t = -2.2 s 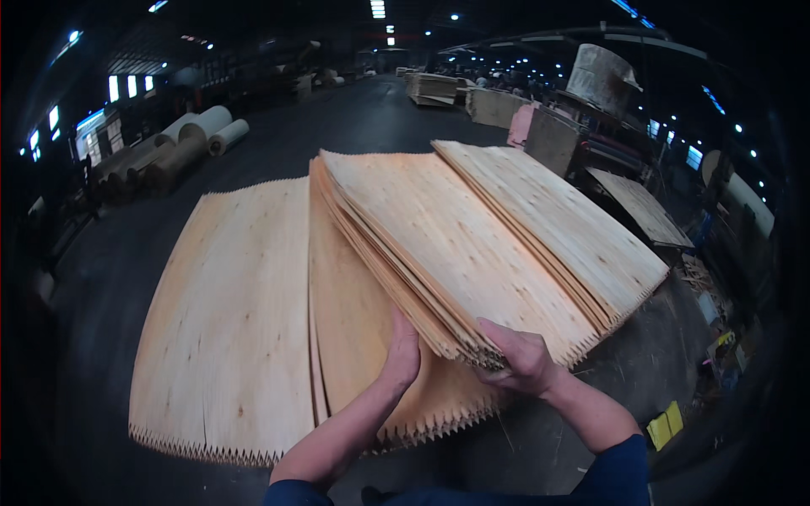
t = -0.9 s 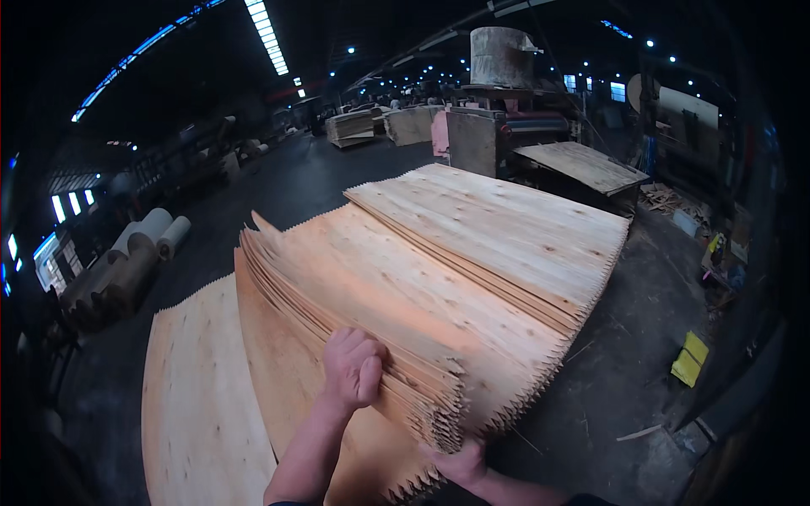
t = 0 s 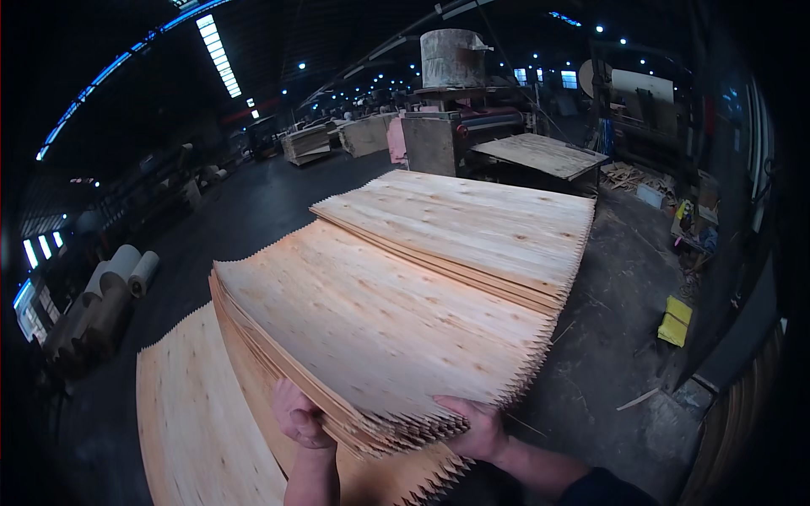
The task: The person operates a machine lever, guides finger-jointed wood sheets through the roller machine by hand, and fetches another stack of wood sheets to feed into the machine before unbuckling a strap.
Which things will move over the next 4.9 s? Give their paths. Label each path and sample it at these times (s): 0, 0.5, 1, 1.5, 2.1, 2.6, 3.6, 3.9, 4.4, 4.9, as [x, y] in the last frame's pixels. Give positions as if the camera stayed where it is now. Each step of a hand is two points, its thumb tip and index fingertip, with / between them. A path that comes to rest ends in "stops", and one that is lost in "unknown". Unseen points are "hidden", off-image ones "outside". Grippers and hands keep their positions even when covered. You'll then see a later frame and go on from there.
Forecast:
bundle of wood veneer sheets: [373, 323] [367, 334] [388, 351] [524, 460] [508, 418] [557, 404] [588, 253] [598, 220] [595, 179] [578, 169]
left hand: [298, 408]/[329, 399] [242, 396]/[288, 401] [303, 450]/[344, 458] unknown
right hand: [436, 434]/[441, 399] [409, 448]/[413, 416] [434, 489]/[446, 457] unknown

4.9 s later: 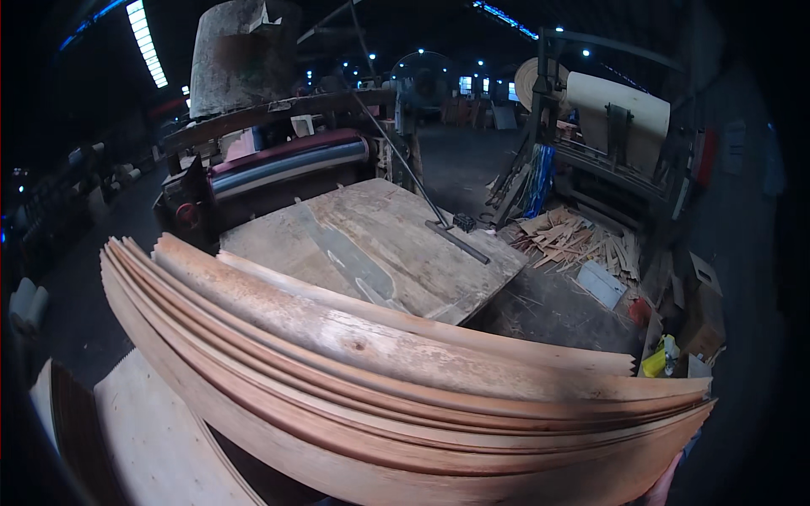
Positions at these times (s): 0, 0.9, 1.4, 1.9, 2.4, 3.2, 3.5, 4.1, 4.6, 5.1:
bundle of wood veneer sheets: [361, 386] [359, 252] [347, 265] stops
pale serrated veneer sheet: hidden hidden [328, 223] [356, 221] [348, 214] [346, 147] [346, 147] hidden hidden hidden
orange-tinted serrated veneer sheet: hidden hidden hidden hidden hidden [353, 277] [354, 254] [348, 247] [328, 211] [328, 211]
pale serrated veneer sheet: hidden hidden hidden hidden hidden hidden hidden hidden [362, 286] [355, 246]
left hand: [282, 362]/[315, 368] [324, 280]/[345, 284] [329, 347]/[317, 339] [315, 359]/[300, 361] [326, 329]/[329, 332] [323, 369]/[293, 367] [308, 355]/[299, 354] [297, 342]/[301, 342] [336, 367]/[311, 359] [315, 355]/[302, 357]
right hand: [679, 450]/[665, 438] [413, 359]/[432, 343] [399, 339]/[397, 327] [409, 329]/[405, 316] [422, 337]/[415, 317] [361, 282]/[359, 275] [395, 322]/[391, 311] [409, 310]/[400, 300] [358, 282]/[355, 274] [408, 334]/[402, 320]

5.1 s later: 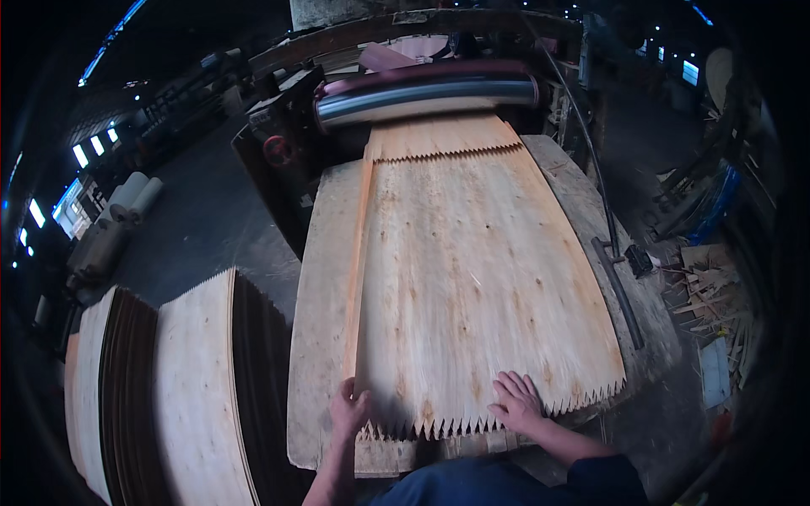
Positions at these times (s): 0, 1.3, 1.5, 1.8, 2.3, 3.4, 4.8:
pale serrated veneer sheet: [475, 272] [442, 135] [442, 135] [442, 135] hidden hidden hidden
speckled serrated veneer sheet: hidden [471, 282] [470, 274] [465, 272] [456, 203] hidden hidden
whitish serrated veneer sheet: hidden hidden hidden hidden [474, 349] [460, 268] hidden
left hand: [366, 392]/[353, 384] [355, 404]/[346, 396] [356, 397]/[359, 401] [354, 414]/[362, 414] [390, 407]/[375, 388] [357, 401]/[367, 400] [349, 413]/[349, 419]
right hand: [492, 408]/[496, 383] [486, 373]/[486, 353] [479, 424]/[483, 393] [483, 442]/[486, 411] [476, 294]/[477, 278] [492, 424]/[490, 403] [485, 437]/[483, 412]

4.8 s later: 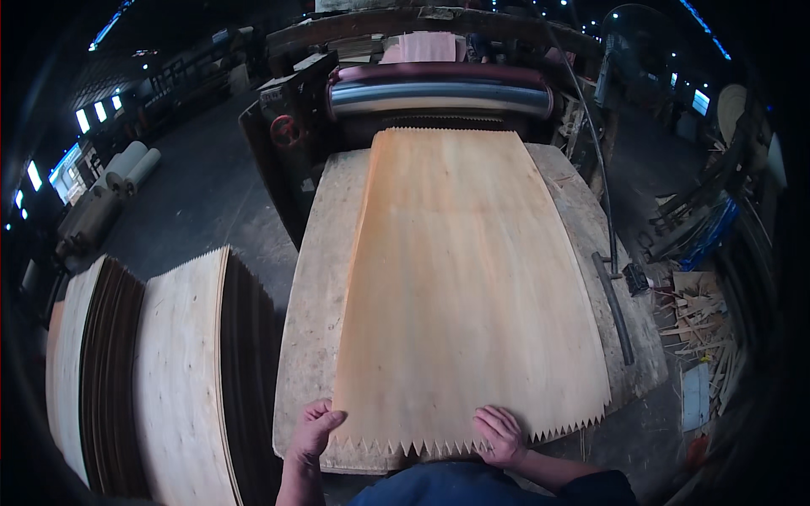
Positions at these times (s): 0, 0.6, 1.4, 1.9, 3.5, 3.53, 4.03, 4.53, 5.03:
tan serrated veneer sheet: [462, 276] [465, 184] [465, 184] hidden hidden hidden hidden hidden hidden
whitish serrated veneer sheet: hidden [470, 321] [469, 275] [460, 202] hidden hidden hidden hidden hidden
orange-streaked serrated veneer sheet: hidden hidden hidden [463, 348] [470, 245] stops
left hand: [342, 408]/[342, 414] [378, 408]/[358, 386] [370, 411]/[378, 408] [387, 410]/[373, 389] [389, 412]/[380, 397] [390, 413]/[379, 397] [392, 410]/[381, 390] [372, 395]/[364, 380] [376, 391]/[369, 375]
right hand: [476, 440]/[477, 415] [463, 310]/[467, 295] [482, 443]/[484, 417] [480, 290]/[481, 273] [483, 383]/[477, 364] [482, 383]/[477, 363] [478, 380]/[479, 357] [480, 375]/[486, 353] [480, 379]/[488, 355]

